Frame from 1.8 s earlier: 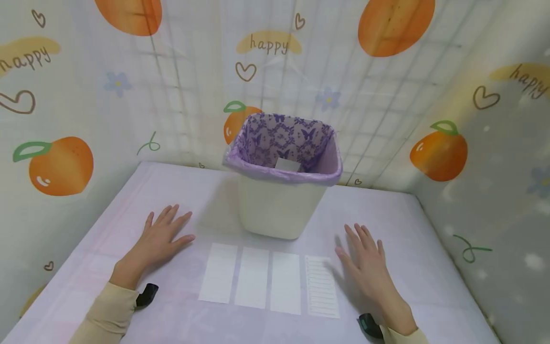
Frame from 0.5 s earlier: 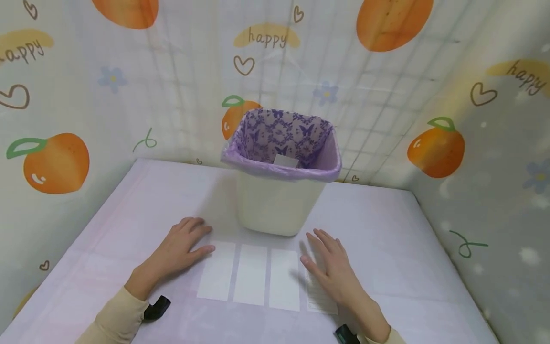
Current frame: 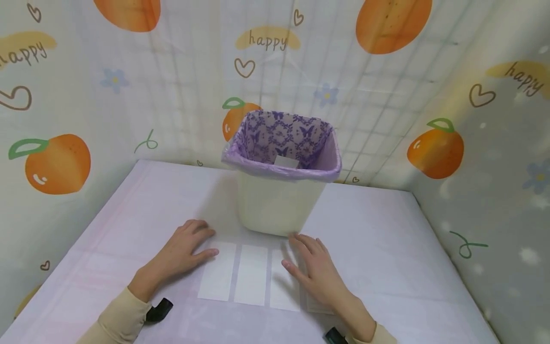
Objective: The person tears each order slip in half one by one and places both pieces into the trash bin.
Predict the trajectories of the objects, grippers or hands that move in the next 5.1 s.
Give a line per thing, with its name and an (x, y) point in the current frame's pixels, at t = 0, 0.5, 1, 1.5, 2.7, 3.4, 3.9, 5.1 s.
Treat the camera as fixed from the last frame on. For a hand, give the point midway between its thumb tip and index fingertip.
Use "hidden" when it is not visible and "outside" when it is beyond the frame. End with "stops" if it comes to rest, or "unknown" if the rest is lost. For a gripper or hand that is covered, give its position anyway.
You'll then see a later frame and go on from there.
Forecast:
white paper order slip: (217, 271) (217, 271) (217, 271) (217, 273) (224, 252) (240, 250) (247, 259) (267, 268)
left hand: (236, 239) (238, 243) (240, 249) (239, 256) (238, 236) (253, 242) (257, 250) (282, 251)
right hand: (304, 246) (279, 249) (275, 253) (276, 255) (277, 254) (283, 254) (287, 253) (292, 253)

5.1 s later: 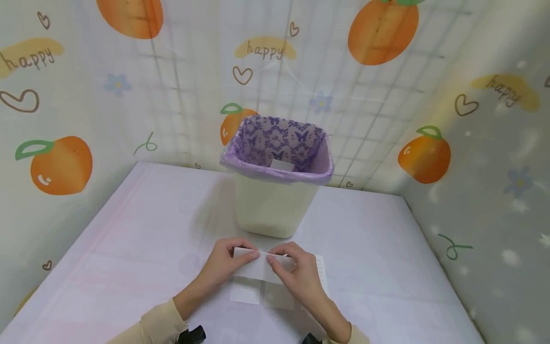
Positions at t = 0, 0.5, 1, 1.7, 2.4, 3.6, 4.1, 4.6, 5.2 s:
white paper order slip: (262, 267) (267, 257) (270, 235) (279, 204) (285, 172) (288, 121) (287, 116) (290, 113) (293, 113)
left hand: (277, 250) (283, 239) (287, 218) (294, 188) (304, 159) (310, 107) (311, 100) (311, 102) (303, 112)
right hand: (286, 252) (292, 244) (298, 223) (310, 193) (313, 160) (316, 108) (317, 101) (317, 99) (318, 95)

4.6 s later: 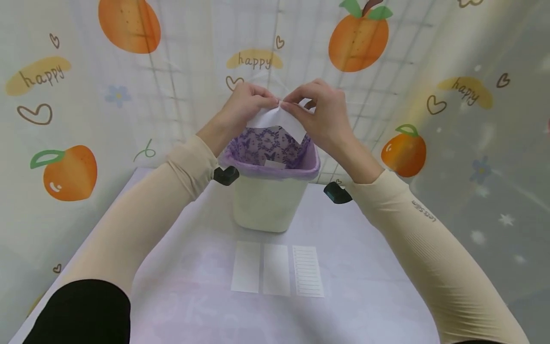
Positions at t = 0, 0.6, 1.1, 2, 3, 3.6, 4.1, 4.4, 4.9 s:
left hand: (296, 108) (290, 117) (289, 119) (254, 118) (228, 151) (226, 169) (230, 184) (237, 192) (235, 203)
right hand: (301, 106) (301, 102) (308, 102) (367, 110) (363, 162) (359, 181) (352, 200) (346, 206) (338, 214)

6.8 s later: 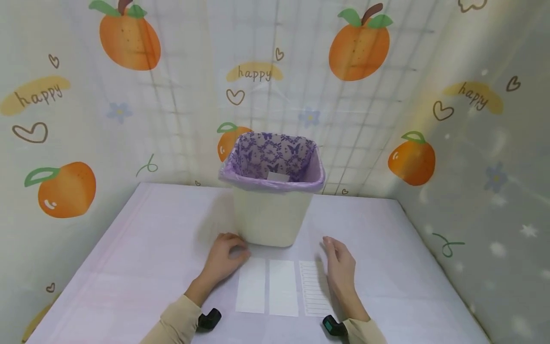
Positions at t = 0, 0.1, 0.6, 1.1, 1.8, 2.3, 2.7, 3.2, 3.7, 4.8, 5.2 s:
white paper order slip: (252, 286) (252, 286) (252, 286) (252, 288) (264, 262) (273, 263) (273, 269) (273, 279) (271, 285) (275, 263) (282, 249)
left hand: (266, 247) (269, 250) (275, 266) (272, 273) (280, 255) (285, 260) (288, 270) (287, 270) (288, 271) (294, 246) (299, 230)
right hand: (342, 236) (342, 236) (341, 236) (327, 243) (309, 253) (305, 257) (303, 258) (298, 264) (293, 269) (297, 247) (303, 231)

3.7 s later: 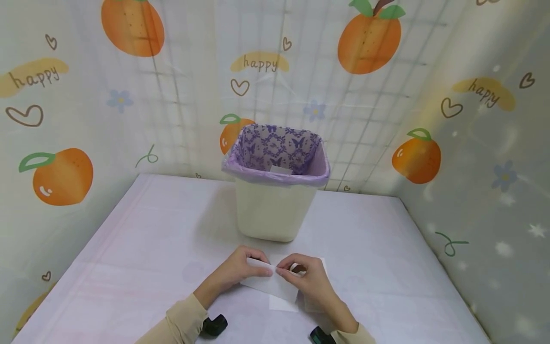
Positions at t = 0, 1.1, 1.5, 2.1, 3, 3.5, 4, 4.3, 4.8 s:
white paper order slip: (272, 280) (278, 257) (285, 243) (283, 226) (286, 182) (287, 156) (287, 135) (287, 123) (285, 124)
left hand: (289, 267) (297, 241) (303, 225) (305, 206) (306, 163) (307, 140) (307, 118) (305, 107) (304, 108)
right hand: (295, 264) (300, 243) (307, 227) (311, 208) (312, 166) (314, 142) (315, 120) (315, 109) (313, 110)

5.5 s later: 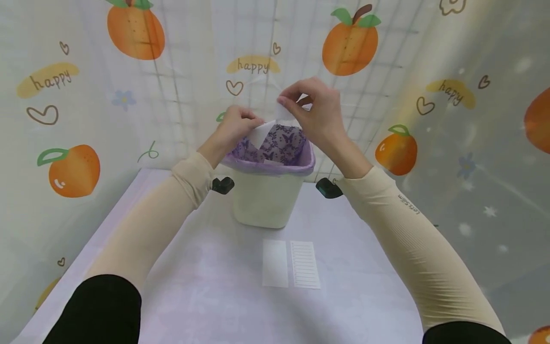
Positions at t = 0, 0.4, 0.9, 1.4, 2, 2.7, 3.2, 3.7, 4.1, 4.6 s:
left hand: (280, 126) (272, 126) (259, 128) (244, 135) (236, 154) (235, 177) (237, 193) (236, 201) (236, 205) (242, 209)
right hand: (298, 101) (302, 99) (314, 124) (328, 135) (341, 158) (334, 188) (324, 205) (320, 216) (319, 219) (316, 222)

